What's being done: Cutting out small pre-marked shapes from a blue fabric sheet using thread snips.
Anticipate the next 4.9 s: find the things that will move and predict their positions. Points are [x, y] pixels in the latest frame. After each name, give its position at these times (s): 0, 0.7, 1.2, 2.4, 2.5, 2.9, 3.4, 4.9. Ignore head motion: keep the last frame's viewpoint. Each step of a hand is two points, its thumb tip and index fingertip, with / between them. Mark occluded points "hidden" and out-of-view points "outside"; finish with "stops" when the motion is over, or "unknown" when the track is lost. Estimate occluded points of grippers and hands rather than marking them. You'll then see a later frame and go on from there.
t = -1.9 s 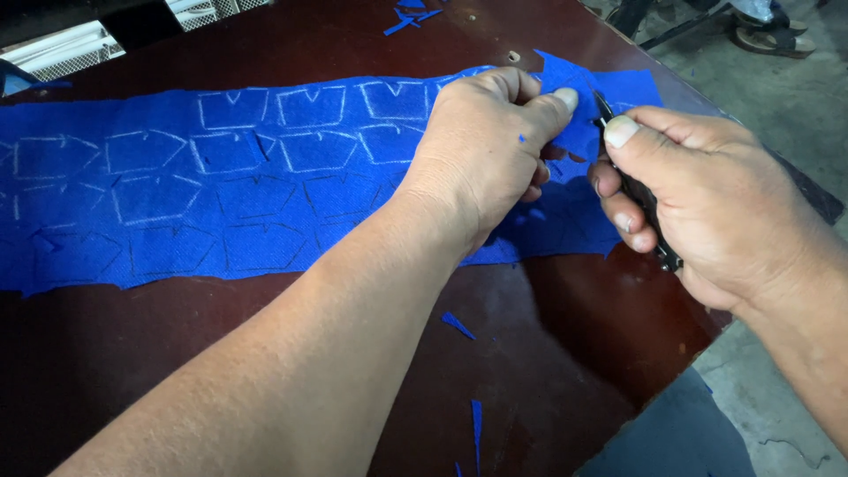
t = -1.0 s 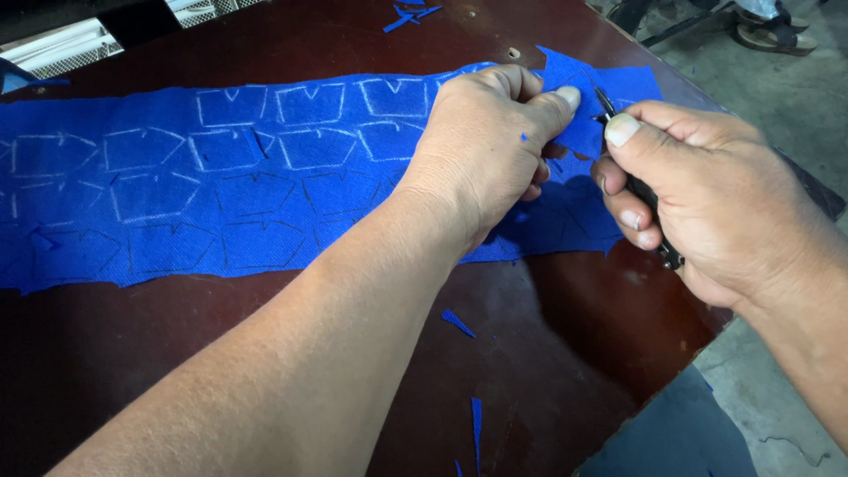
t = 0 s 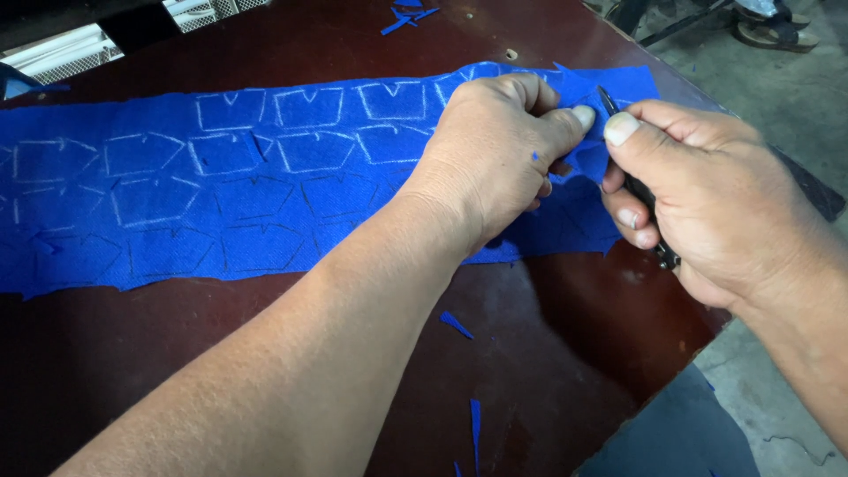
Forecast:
black thread snips: [639, 186] [659, 171] [674, 161] [635, 184] stops
small blue fabric piece: [583, 117] [584, 131] [601, 137] [556, 82] [559, 82] [563, 95] [565, 101] [567, 108]
left hand: [593, 111]/[563, 137] [567, 139]/[570, 141] [578, 132]/[585, 131] [540, 78]/[530, 89] [543, 79]/[533, 96] [559, 92]/[542, 117] [571, 98]/[550, 114] [572, 104]/[548, 113]
right hand: [611, 127]/[613, 173] [665, 79]/[614, 126] [624, 142]/[638, 131] [617, 117]/[575, 153] [620, 116]/[577, 152] [617, 118]/[583, 156] stops

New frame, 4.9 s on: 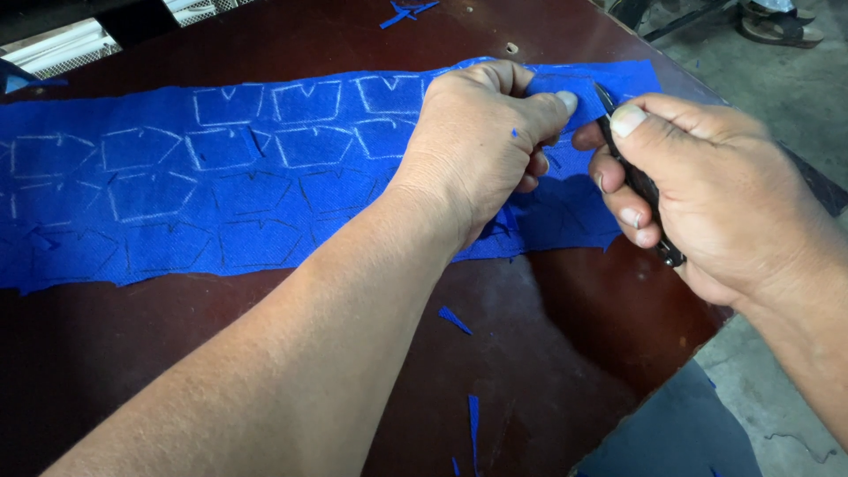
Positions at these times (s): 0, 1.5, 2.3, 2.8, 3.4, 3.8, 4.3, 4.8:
black thread snips: [639, 179] [676, 157] [638, 175] stops
small blue fabric piece: [567, 101] [600, 129] [559, 89] [571, 98] [571, 95] [572, 99] [570, 100] [574, 111]
left hand: [571, 96]/[548, 105] [599, 159]/[589, 152] [554, 84]/[536, 99] [568, 96]/[550, 104] [572, 101]/[545, 99] [578, 106]/[554, 107] [577, 108]/[555, 104] [590, 124]/[571, 108]
right hand: [613, 108]/[586, 151] [620, 125]/[644, 112] [635, 110]/[604, 159] [616, 111]/[609, 165] [619, 107]/[619, 163] [618, 110]/[609, 166] [614, 118]/[607, 166] [614, 118]/[615, 172]

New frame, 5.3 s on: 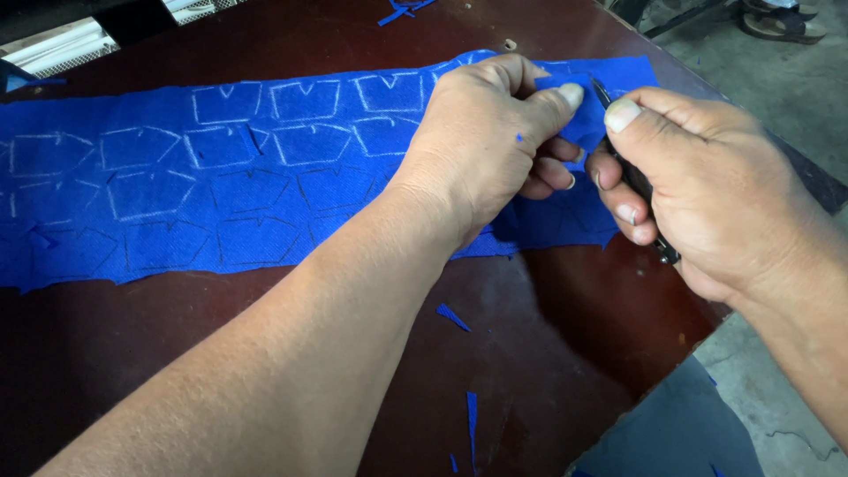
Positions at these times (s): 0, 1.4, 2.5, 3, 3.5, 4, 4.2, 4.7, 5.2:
black thread snips: [635, 174] [644, 164] [657, 161] [673, 149] [698, 140] [696, 135] [691, 133] [651, 165] [650, 176]
small blue fabric piece: [572, 109] [549, 91] [584, 111] [599, 135] [645, 101] [641, 93] [624, 103] [518, 101] [366, 129]
left hand: [580, 88]/[566, 108] [556, 93]/[546, 104] [564, 97]/[579, 91] [603, 105]/[592, 131] [568, 93]/[580, 110] [615, 103]/[575, 88] [608, 115]/[597, 131] [506, 99]/[511, 130] [351, 144]/[336, 181]
right hand: [612, 110]/[606, 159] [638, 94]/[586, 127] [665, 77]/[614, 120] [606, 126]/[632, 118] [656, 97]/[692, 99] [661, 86]/[679, 90] [647, 93]/[672, 87] [637, 104]/[584, 110] [624, 121]/[589, 127]

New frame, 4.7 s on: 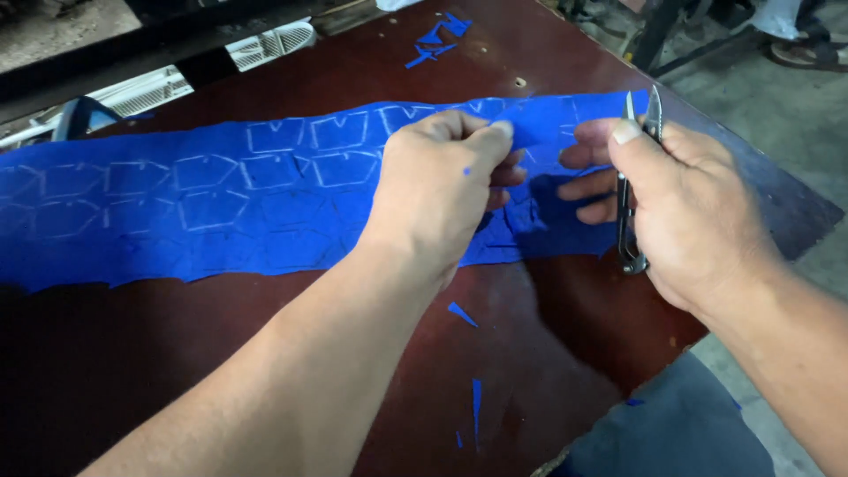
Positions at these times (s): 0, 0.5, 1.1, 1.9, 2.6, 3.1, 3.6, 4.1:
black thread snips: [635, 183] [635, 192] [626, 192] [549, 167] [520, 188] [410, 204] [390, 192] [448, 135]
small blue fabric piece: [514, 130] [388, 153] [348, 166] [447, 220] [397, 211] [52, 476] outside outside
left hand: [504, 128]/[508, 153] [376, 165]/[363, 194] [335, 180]/[331, 205] [430, 224]/[423, 238] [379, 219]/[383, 241] outside outside outside
right hand: [617, 131]/[576, 136] [609, 145]/[581, 150] [603, 146]/[575, 156] [502, 204]/[493, 160] [473, 171]/[466, 179] [412, 190]/[407, 192] [362, 214]/[358, 210] [434, 163]/[431, 164]

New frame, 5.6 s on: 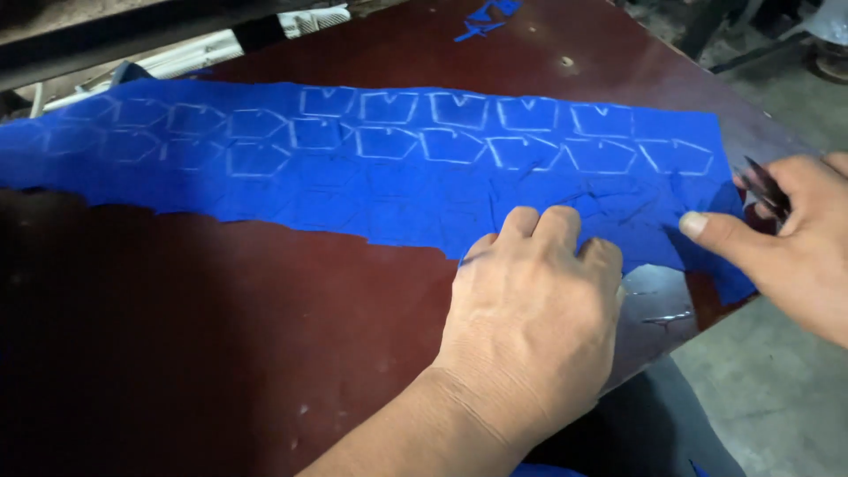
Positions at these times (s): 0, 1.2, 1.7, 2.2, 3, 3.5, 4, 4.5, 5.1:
black thread snips: [765, 192] [837, 118] outside outside [767, 323] [759, 307] [755, 307] [748, 293] [751, 289]
long blue fabric sheet with marked shapes: [391, 172] [456, 161] [473, 159] [468, 163] [463, 172] [454, 164] [456, 167] [466, 170] [466, 174]
left hand: [578, 292]/[582, 292] [714, 171]/[754, 208] [704, 135]/[755, 139] [668, 142]/[738, 191] [687, 154]/[710, 218] [686, 154]/[717, 234] [683, 150]/[708, 228] [693, 160]/[709, 241] [686, 154]/[728, 240]
right hand: [691, 217]/[748, 208] [755, 104]/[755, 97] [767, 143]/[749, 109] outside/[806, 256] [782, 251]/[712, 263] [768, 234]/[725, 272] [758, 241]/[706, 257] [743, 227]/[715, 260] [758, 221]/[707, 241]

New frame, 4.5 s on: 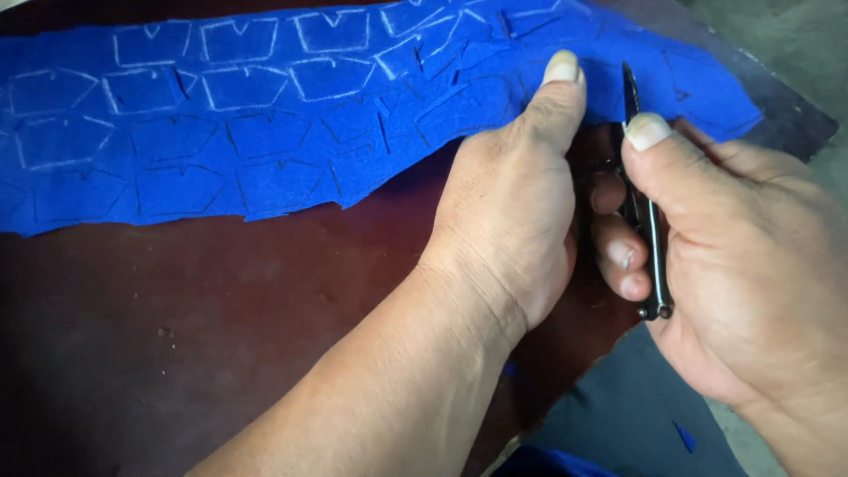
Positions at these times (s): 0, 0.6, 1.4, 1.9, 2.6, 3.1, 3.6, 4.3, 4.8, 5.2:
black thread snips: [644, 199] [646, 193] [664, 190] [662, 192] [653, 195] [663, 194] [660, 184] [637, 170] [657, 276] [686, 271]
long blue fabric sheet with marked shapes: [338, 113] [339, 117] [339, 113] [338, 108] [335, 102] [332, 97] [331, 99] [326, 107] [282, 110] [290, 105]
left hand: [570, 54]/[597, 145] [559, 45]/[617, 142] [565, 54]/[608, 121] [582, 58]/[607, 140] [615, 80]/[624, 165] [615, 72]/[582, 154] [628, 69]/[623, 158] [562, 118]/[540, 148] [494, 210]/[515, 83] [569, 202]/[517, 151]
right hand: [632, 127]/[608, 169] [644, 116]/[598, 149] [652, 111]/[612, 143] [647, 119]/[615, 153] [636, 119]/[634, 183] [636, 115]/[640, 182] [634, 100]/[622, 157] [614, 88]/[639, 136] [636, 193]/[592, 226] [678, 199]/[610, 217]

